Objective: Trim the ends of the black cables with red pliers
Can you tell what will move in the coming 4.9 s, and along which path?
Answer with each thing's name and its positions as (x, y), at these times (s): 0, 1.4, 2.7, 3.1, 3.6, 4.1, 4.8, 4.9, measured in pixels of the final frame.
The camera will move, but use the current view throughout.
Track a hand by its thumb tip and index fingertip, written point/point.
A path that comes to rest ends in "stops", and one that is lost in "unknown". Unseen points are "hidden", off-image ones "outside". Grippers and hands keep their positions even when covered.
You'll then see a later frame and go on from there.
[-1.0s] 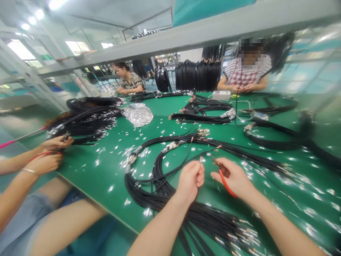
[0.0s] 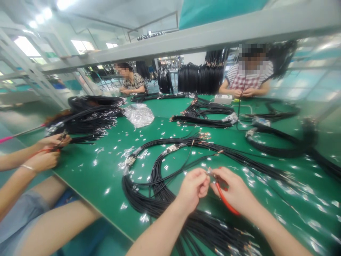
red-handled pliers: (222, 192) (235, 187) (219, 191) (219, 190) (227, 195) (230, 196) (276, 212) (277, 212)
black cable: (207, 175) (217, 180) (205, 180) (205, 178) (201, 176) (202, 173) (185, 177) (187, 172)
left hand: (208, 173)/(207, 177) (216, 181)/(211, 184) (205, 171)/(204, 167) (203, 171)/(205, 173) (203, 168)/(200, 172) (202, 171)/(201, 175) (202, 171)/(203, 161) (209, 178)/(212, 168)
right hand: (214, 184)/(209, 177) (217, 173)/(220, 170) (204, 182)/(209, 179) (205, 181)/(209, 178) (209, 186)/(215, 196) (214, 178)/(215, 192) (263, 208)/(255, 192) (264, 207)/(256, 191)

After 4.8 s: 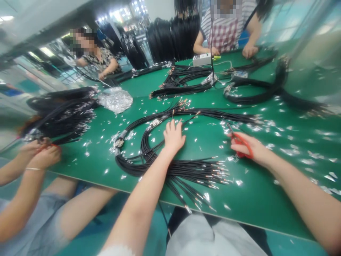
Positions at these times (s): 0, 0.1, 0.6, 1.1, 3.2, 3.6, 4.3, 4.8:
red-handled pliers: (240, 144) (241, 144) (238, 140) (205, 123) (196, 132) (196, 132) (198, 136) (199, 141)
black cable: hidden hidden (206, 143) (193, 132) (189, 135) (189, 135) (179, 132) (183, 132)
left hand: (183, 133)/(182, 124) (189, 136)/(189, 127) (206, 144)/(207, 146) (195, 134)/(194, 135) unknown
right hand: (230, 144)/(227, 136) (231, 143)/(228, 135) (225, 140)/(226, 125) (193, 123)/(196, 113) (187, 129)/(192, 123) (186, 130)/(191, 124) (189, 135)/(191, 128) (191, 140)/(190, 135)

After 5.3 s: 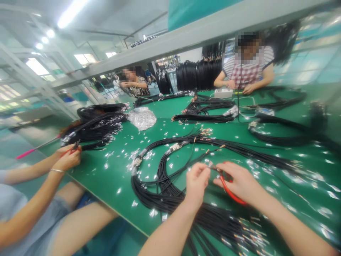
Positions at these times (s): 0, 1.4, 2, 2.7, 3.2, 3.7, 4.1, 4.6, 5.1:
red-handled pliers: (227, 185) (233, 176) (233, 177) (234, 178) (237, 181) (239, 180) (236, 179) (234, 175) (233, 174)
black cable: (209, 168) (219, 178) (218, 175) (218, 176) (222, 177) (221, 176) (219, 174) (216, 173) (216, 173)
left hand: (209, 167)/(207, 170) (220, 175)/(217, 178) (219, 174)/(217, 177) (219, 175)/(219, 180) (222, 179)/(221, 183) (219, 177)/(220, 182) (217, 175)/(219, 180) (216, 173)/(215, 177) (216, 174)/(214, 177)
right hand: (217, 179)/(215, 170) (219, 171)/(220, 166) (218, 169)/(220, 164) (219, 168)/(223, 167) (220, 171)/(226, 170) (222, 171)/(226, 168) (218, 168)/(224, 167) (216, 168)/(221, 164) (216, 169)/(221, 164)

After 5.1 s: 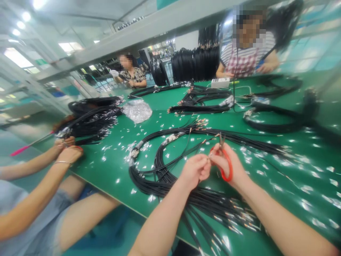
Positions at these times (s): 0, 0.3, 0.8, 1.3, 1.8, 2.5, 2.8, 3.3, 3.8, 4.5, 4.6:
red-handled pliers: (225, 159) (224, 158) (224, 160) (219, 162) (210, 169) (217, 168) (230, 179) (228, 181) (236, 183) (269, 185) (270, 187)
black cable: (209, 159) (210, 161) (208, 157) (204, 159) (201, 152) (205, 159) (205, 158) (204, 159) (202, 157) (195, 163) (195, 163)
left hand: (209, 160)/(208, 163) (210, 161)/(208, 163) (209, 160)/(206, 161) (206, 158)/(202, 158) (201, 153)/(198, 150) (203, 154)/(203, 159) (202, 154)/(204, 159) (202, 156)/(206, 161) (201, 157)/(205, 162) (235, 189)/(236, 187) (238, 193)/(237, 195)
right hand: (209, 155)/(214, 151) (210, 154)/(214, 149) (208, 154)/(214, 151) (208, 155)/(213, 152) (194, 164)/(203, 160) (203, 162)/(210, 158) (213, 173)/(214, 175) (209, 173)/(217, 181) (219, 168)/(219, 177) (256, 181)/(252, 168) (257, 182)/(253, 168)

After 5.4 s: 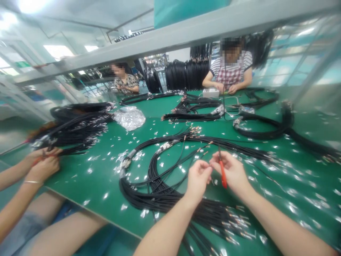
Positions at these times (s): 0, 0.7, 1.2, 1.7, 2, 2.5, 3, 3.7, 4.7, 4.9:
red-handled pliers: (222, 169) (220, 167) (219, 179) (220, 180) (225, 176) (225, 171) (225, 172) (222, 174) (215, 182) (215, 182)
black cable: (210, 166) (209, 165) (204, 164) (205, 165) (202, 162) (209, 169) (212, 172) (210, 170) (203, 168) (202, 169)
left hand: (213, 167)/(209, 168) (210, 166)/(206, 167) (206, 165)/(202, 166) (207, 167)/(204, 168) (203, 164)/(202, 166) (212, 168)/(210, 172) (212, 171)/(211, 174) (211, 170)/(208, 174) (203, 164)/(203, 161) (202, 163)/(203, 163)
right hand: (212, 162)/(215, 158) (210, 161)/(213, 157) (209, 173)/(208, 166) (210, 172)/(208, 166) (212, 170)/(212, 165) (210, 164)/(212, 159) (210, 165)/(213, 161) (210, 166)/(212, 163) (201, 175)/(205, 164) (200, 177)/(205, 165)

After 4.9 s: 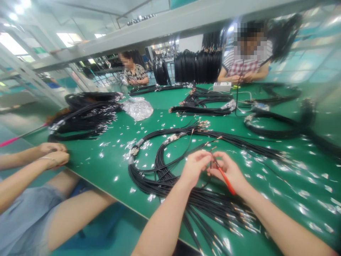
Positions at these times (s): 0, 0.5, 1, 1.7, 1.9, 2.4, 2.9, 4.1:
red-handled pliers: (224, 176) (228, 175) (230, 175) (231, 183) (245, 176) (253, 153) (250, 168) (239, 170)
black cable: (211, 162) (211, 161) (210, 157) (206, 156) (207, 154) (209, 163) (209, 163) hidden
black cable: hidden hidden hidden hidden hidden (242, 202) (226, 167) (219, 166)
left hand: (211, 156)/(212, 156) (213, 156)/(210, 159) (211, 158)/(209, 161) (206, 157)/(207, 163) (204, 155)/(206, 158) (246, 205)/(244, 205) (228, 169)/(224, 170) (219, 166)/(219, 169)
right hand: (209, 169)/(213, 158) (212, 168)/(217, 157) (214, 167)/(215, 166) (214, 167)/(216, 179) (227, 162)/(229, 169) (250, 152)/(248, 141) (233, 162)/(232, 153) (223, 162)/(228, 155)

